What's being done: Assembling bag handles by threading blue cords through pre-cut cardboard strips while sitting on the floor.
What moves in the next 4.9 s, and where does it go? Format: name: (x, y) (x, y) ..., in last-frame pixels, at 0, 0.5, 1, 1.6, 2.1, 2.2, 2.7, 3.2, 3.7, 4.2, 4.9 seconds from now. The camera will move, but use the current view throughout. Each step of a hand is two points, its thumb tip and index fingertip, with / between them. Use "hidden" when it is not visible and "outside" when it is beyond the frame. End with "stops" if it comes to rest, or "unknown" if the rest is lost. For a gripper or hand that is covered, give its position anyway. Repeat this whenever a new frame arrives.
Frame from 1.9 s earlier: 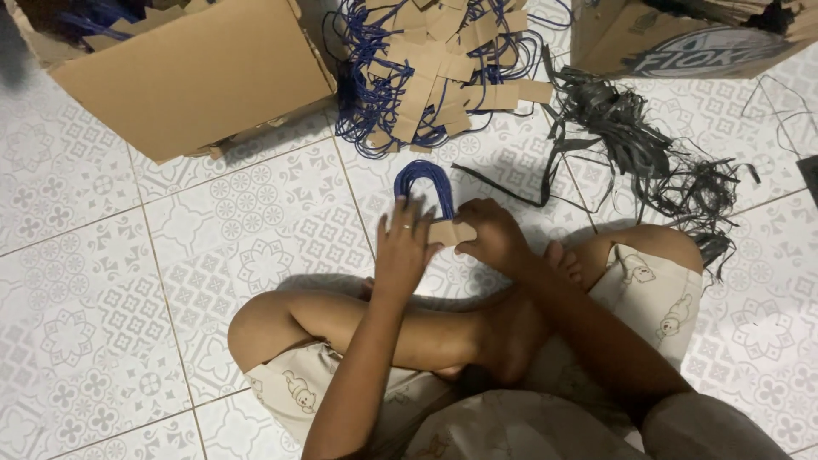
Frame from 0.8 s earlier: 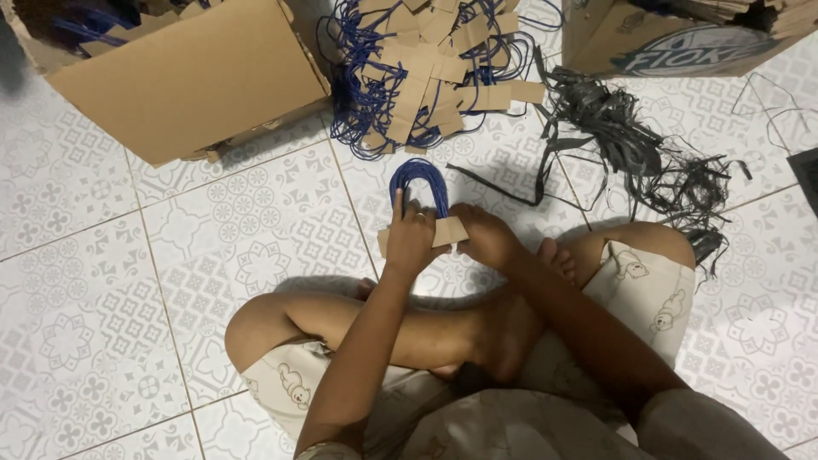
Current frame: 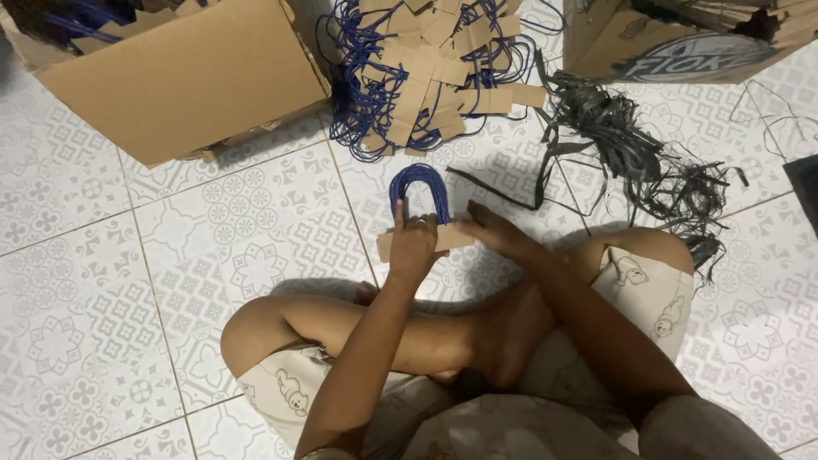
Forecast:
cardboard strip handle with knotted blue cord: (408, 109) (408, 109) (408, 109) (418, 99) (431, 78) (442, 68) (437, 155) (430, 191) (417, 180) (400, 182) (393, 185)
left hand: (443, 254)/(429, 217) (449, 256)/(430, 217) (409, 143)/(381, 138) (401, 136)/(389, 121) (402, 116)/(380, 103) (406, 107)/(377, 93) (395, 167)/(401, 160) (394, 193)/(400, 187) (387, 185)/(392, 180) (389, 179)/(380, 175) (421, 186)/(416, 183)
right hand: (443, 217)/(461, 203) (457, 260)/(449, 219) (440, 110)/(436, 104) (428, 90)/(449, 69) (452, 58)/(457, 60) (467, 53)/(473, 50) (468, 143)/(467, 132) (459, 167)/(462, 170) (453, 147)/(448, 153) (432, 161)/(434, 154) (440, 152)/(434, 158)

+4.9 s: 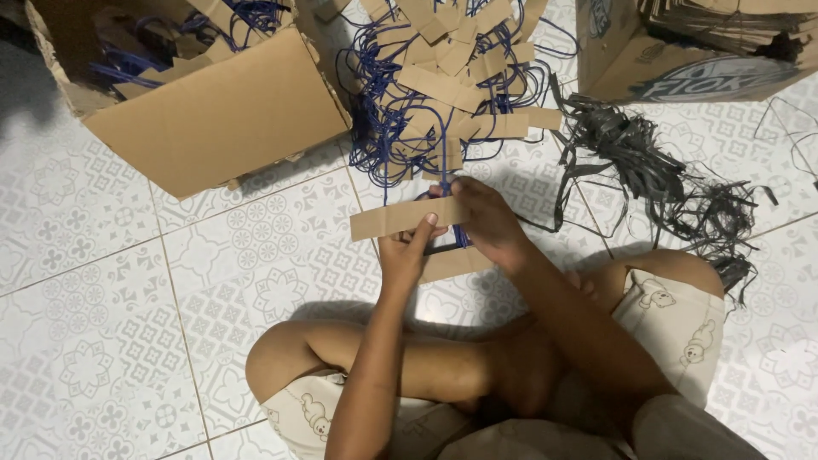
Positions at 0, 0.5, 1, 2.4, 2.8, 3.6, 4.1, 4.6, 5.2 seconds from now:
cardboard strip handle with knotted blue cord: (406, 216) (400, 217) (312, 261) (318, 267) stops
cardboard strip handle with blue cord: hidden hidden (412, 132) (439, 123) (440, 124) (440, 266) stops
left hand: (434, 216)/(429, 212) (421, 220)/(416, 222) (318, 260)/(316, 264) (410, 190)/(418, 175) (407, 180)/(365, 150) (423, 273)/(397, 242) (466, 294)/(449, 242) (460, 285)/(442, 242) (468, 285)/(443, 247)
right hand: (453, 185)/(447, 190) (459, 186)/(453, 180) (477, 210)/(467, 207) (470, 122)/(469, 119) (497, 124)/(489, 114) (469, 258)/(464, 247) (468, 263)/(464, 250) (471, 278)/(467, 248) (474, 286)/(464, 252)

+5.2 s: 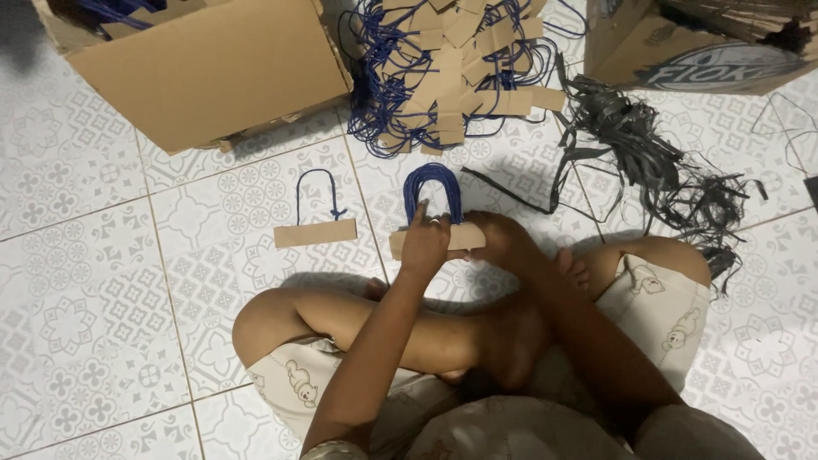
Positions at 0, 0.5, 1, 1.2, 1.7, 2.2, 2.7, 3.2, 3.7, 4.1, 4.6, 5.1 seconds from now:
left hand: (464, 255)/(442, 216) (464, 252)/(444, 217) (465, 253)/(447, 218) (464, 252)/(448, 218) (463, 252)/(447, 217) (460, 253)/(446, 217) (464, 251)/(445, 222) (436, 270)/(405, 197) (395, 250)/(397, 235) (363, 206)/(370, 228) (399, 215)/(395, 226) (405, 183)/(386, 178)
right hand: (471, 255)/(464, 220) (446, 187)/(457, 164) (422, 180)/(427, 167) (414, 180)/(408, 178) (418, 183)/(407, 167) (434, 198)/(454, 175) (450, 194)/(450, 177) (467, 239)/(477, 198) (474, 244)/(464, 216) (497, 180)/(494, 194) (480, 192)/(482, 214) (476, 160)/(485, 151)

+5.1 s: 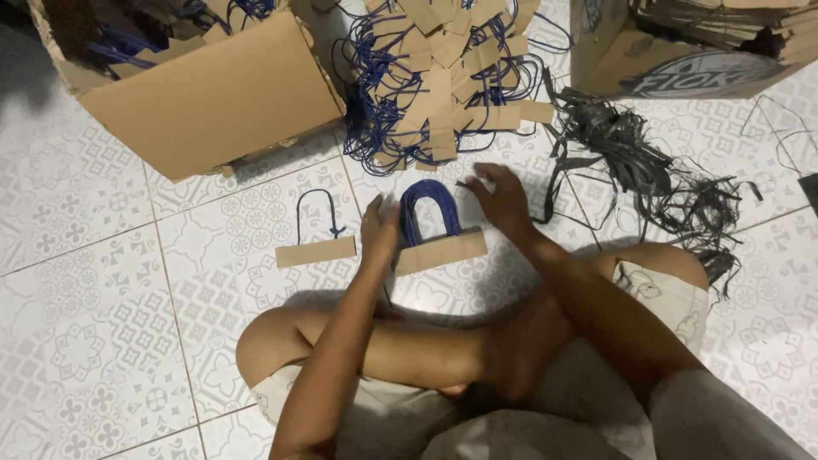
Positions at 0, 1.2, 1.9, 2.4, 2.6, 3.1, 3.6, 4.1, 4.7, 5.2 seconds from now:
pair of cardboard strip handles with blue cords: (440, 100) (471, 61) (458, 148) (433, 213) (432, 218) (433, 242) (427, 245) (429, 245) (448, 260) (442, 256)
left hand: (399, 201)/(381, 197) (442, 122)/(415, 121) (400, 170)/(415, 158) (360, 218)/(417, 204) (416, 241)/(415, 212) (403, 240)/(409, 243) (405, 235)/(409, 225) (404, 241)/(403, 229) (424, 264)/(424, 243) (418, 243)/(416, 242)
right hand: (466, 176)/(476, 167) (470, 100)/(474, 93) (511, 123)/(513, 120) (471, 184)/(476, 186) (470, 191)/(475, 193) (463, 219)/(458, 216) (460, 234)/(458, 215) (461, 232)/(465, 219) (476, 191)/(466, 199) (467, 191)/(458, 196)

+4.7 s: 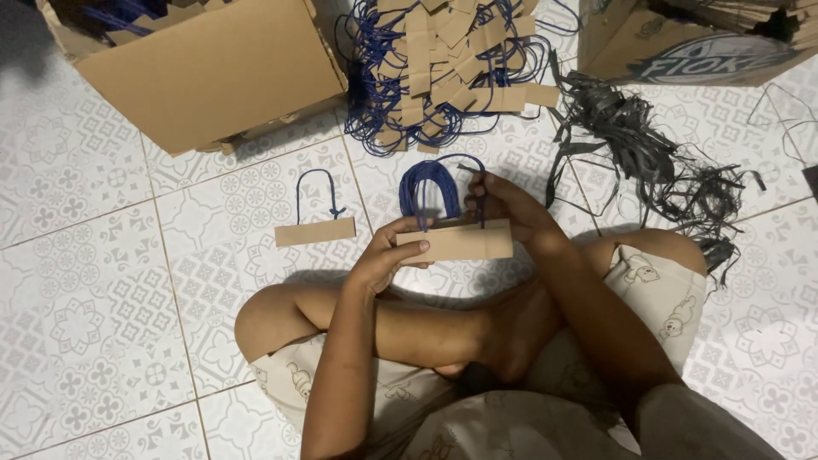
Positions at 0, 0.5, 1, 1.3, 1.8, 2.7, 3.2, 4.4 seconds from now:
pair of cardboard strip handles with blue cords: (455, 241) (448, 237) stops
left hand: (430, 245)/(430, 223) (425, 224)/(422, 223) (418, 217)/(421, 216) (425, 223)/(424, 218) (421, 222)/(420, 218) (414, 220)/(399, 208) (429, 263)/(391, 211) (458, 278)/(439, 218)
right hand: (485, 171)/(474, 180) (476, 171)/(466, 177) (478, 163)/(459, 173) (465, 178)/(463, 180) (468, 201)/(468, 181) (462, 233)/(466, 209) (470, 251)/(465, 213) (472, 276)/(455, 226)

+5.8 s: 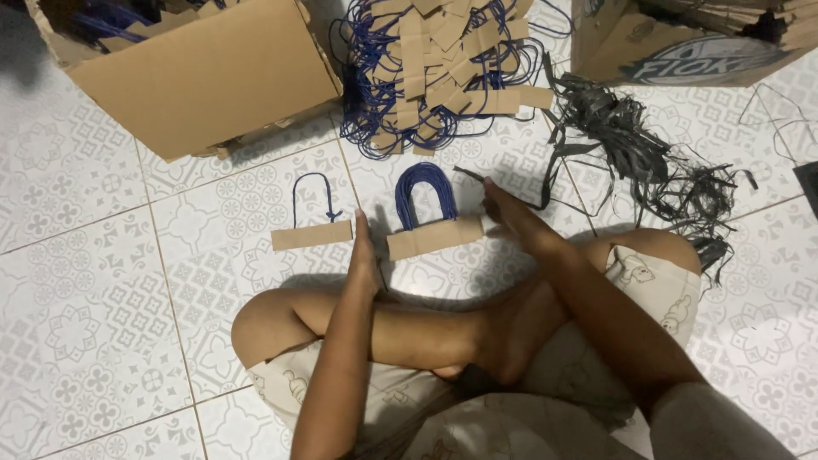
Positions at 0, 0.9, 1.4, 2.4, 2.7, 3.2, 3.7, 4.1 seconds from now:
cardboard strip handle with blue cord: (413, 57) (413, 57) (418, 62) (438, 213) (437, 234) (438, 240) (438, 245) (445, 245)
left hand: (358, 202)/(363, 222) (393, 187)/(373, 189) (429, 106)/(424, 121) (402, 228)/(408, 229) (395, 243)/(388, 230) (442, 269)/(398, 218) (430, 261)/(400, 232) (433, 263)/(401, 232)
right hand: (488, 175)/(488, 192) (477, 157)/(491, 166) (432, 134)/(432, 115) (485, 192)/(483, 190) (472, 221)/(474, 208) (464, 250)/(463, 223) (468, 253)/(463, 232) (470, 256)/(462, 217)

